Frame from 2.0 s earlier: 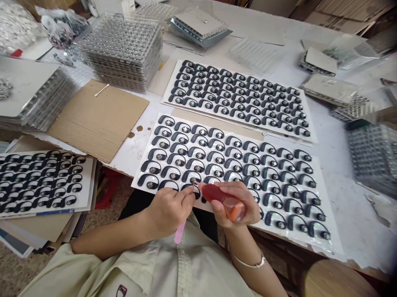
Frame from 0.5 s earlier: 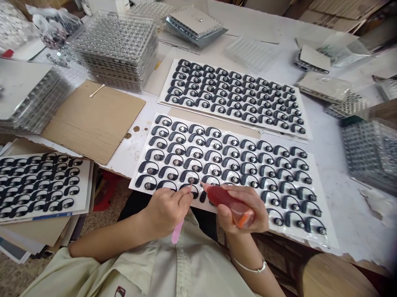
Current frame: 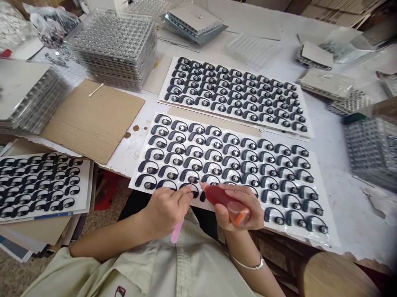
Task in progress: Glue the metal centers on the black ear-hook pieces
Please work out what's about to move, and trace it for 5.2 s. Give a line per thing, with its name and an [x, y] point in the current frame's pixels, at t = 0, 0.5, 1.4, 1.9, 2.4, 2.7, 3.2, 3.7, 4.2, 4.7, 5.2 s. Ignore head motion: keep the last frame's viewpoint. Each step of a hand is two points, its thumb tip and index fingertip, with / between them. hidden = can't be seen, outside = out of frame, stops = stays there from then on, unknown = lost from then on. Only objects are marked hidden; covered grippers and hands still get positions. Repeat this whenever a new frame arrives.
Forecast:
red glue bottle: [226, 203] [222, 202] [225, 207] [225, 208] [225, 208] [224, 207] [226, 209] [222, 207] [218, 206] [234, 207] [302, 190]
pink tweezers: [179, 227] [178, 227] [176, 221] [175, 215] [175, 213] [159, 201] [152, 193] [151, 194] [152, 194] [152, 205] [165, 214]
left hand: [184, 196]/[190, 196] [184, 197]/[191, 196] [183, 198]/[190, 194] [181, 194]/[191, 194] [182, 194]/[191, 195] [175, 185]/[179, 183] [167, 180]/[169, 177] [166, 180]/[169, 177] [167, 181]/[170, 178] [171, 188]/[173, 185] [182, 198]/[184, 198]
right hand: [214, 201]/[230, 192] [209, 202]/[223, 191] [211, 204]/[229, 195] [212, 206]/[226, 195] [211, 206]/[231, 197] [211, 206]/[224, 196] [213, 208]/[230, 198] [210, 207]/[224, 196] [206, 206]/[216, 197] [229, 207]/[239, 197] [342, 185]/[306, 186]

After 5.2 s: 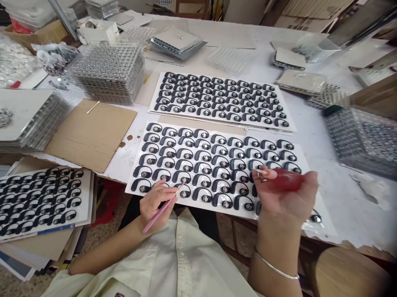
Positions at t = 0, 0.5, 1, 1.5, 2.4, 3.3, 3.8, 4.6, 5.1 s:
red glue bottle: [284, 181] [297, 177] [238, 192] [215, 198] [212, 198] [212, 201] [213, 202] [219, 209] [215, 208]
pink tweezers: [159, 214] [162, 205] [172, 222] [177, 230] stops
white sheet of black ear-hook pieces: [220, 168] [231, 163] [229, 163] [221, 160] stops
left hand: [174, 198]/[176, 198] [178, 189]/[179, 188] [179, 200]/[186, 201] stops
right hand: [314, 172]/[287, 177] [338, 167]/[296, 171] [246, 197]/[239, 182] [205, 198]/[214, 185] [201, 199]/[211, 187] [200, 201]/[211, 189] [204, 202]/[215, 191] [210, 211]/[219, 198] [206, 210]/[214, 197]

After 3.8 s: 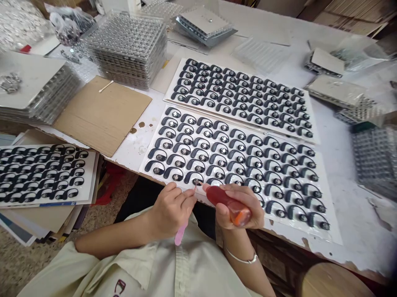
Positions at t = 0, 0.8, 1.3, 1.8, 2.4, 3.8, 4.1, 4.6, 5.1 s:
red glue bottle: [227, 205] [231, 212] [226, 210] [224, 210] [227, 214] [230, 219] stops
pink tweezers: [182, 228] [182, 225] [182, 225] [182, 225] [181, 225] [155, 111] stops
left hand: [191, 198]/[196, 198] [190, 195]/[197, 198] [191, 195]/[198, 198] [189, 196]/[198, 198] [188, 196]/[196, 198] [168, 106]/[167, 104] stops
right hand: [217, 203]/[232, 193] [221, 213]/[232, 200] [216, 211]/[227, 199] [213, 211]/[224, 199] [216, 213]/[229, 203] [221, 219]/[230, 208] stops

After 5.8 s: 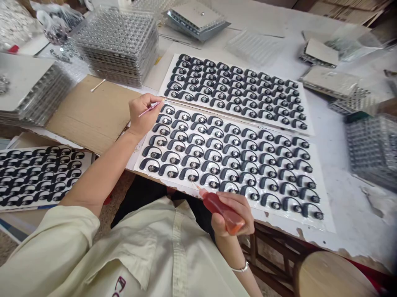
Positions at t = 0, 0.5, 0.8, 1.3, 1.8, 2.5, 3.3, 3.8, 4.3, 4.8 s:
red glue bottle: [222, 211] [220, 210] [217, 210] [214, 210] [304, 200] [278, 187] [261, 197] [249, 198] stops
pink tweezers: [150, 108] [150, 108] [149, 108] [150, 108] [158, 142] [195, 227] [205, 235] stops
left hand: [161, 103]/[162, 102] [162, 104]/[162, 104] [162, 103]/[162, 103] [162, 103]/[162, 102] [178, 124]/[183, 126] [207, 199]/[213, 206] [213, 201]/[211, 205] stops
right hand: [214, 212]/[223, 202] [210, 211]/[219, 200] [207, 213]/[216, 199] [204, 212]/[215, 198] [335, 210]/[302, 187] [315, 195]/[276, 176] [265, 202]/[252, 185] [240, 202]/[238, 185] [237, 199]/[236, 184] [239, 196]/[238, 184]

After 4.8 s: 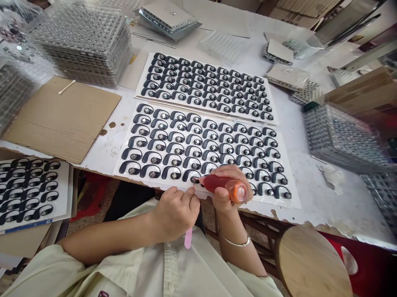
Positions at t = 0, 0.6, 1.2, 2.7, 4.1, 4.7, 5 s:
red glue bottle: [224, 186] [226, 186] [230, 202] stops
pink tweezers: [189, 230] [188, 230] [187, 230] [187, 229] [182, 224] [177, 212] [160, 178]
left hand: [193, 197]/[194, 198] [190, 198]/[193, 198] [191, 195]/[194, 199] [192, 196]/[193, 199] [186, 193]/[192, 197] [186, 192]/[192, 194] [181, 163]/[186, 167]
right hand: [215, 188]/[215, 176] [218, 185]/[218, 176] [223, 205]/[229, 191] [218, 202]/[228, 189] [219, 205]/[226, 191] [217, 204]/[223, 190] [216, 203]/[222, 190]

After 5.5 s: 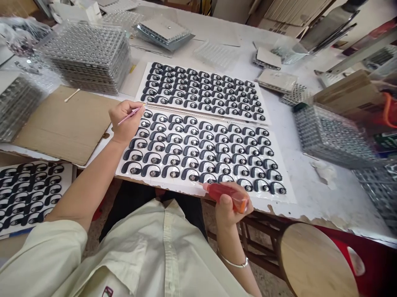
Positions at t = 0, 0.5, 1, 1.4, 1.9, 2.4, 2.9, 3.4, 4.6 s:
red glue bottle: [226, 196] [228, 205] [222, 203] [220, 203] [220, 203] [223, 205] [225, 206] [238, 164] [218, 170]
left hand: [142, 108]/[141, 106] [146, 113]/[145, 111] stops
right hand: [221, 195]/[227, 189] [228, 210]/[225, 195] [216, 206]/[221, 192] [213, 205]/[219, 192] [214, 204]/[218, 192] [217, 205]/[221, 193] [223, 208]/[223, 196] [241, 160]/[235, 153] [208, 167]/[214, 161]

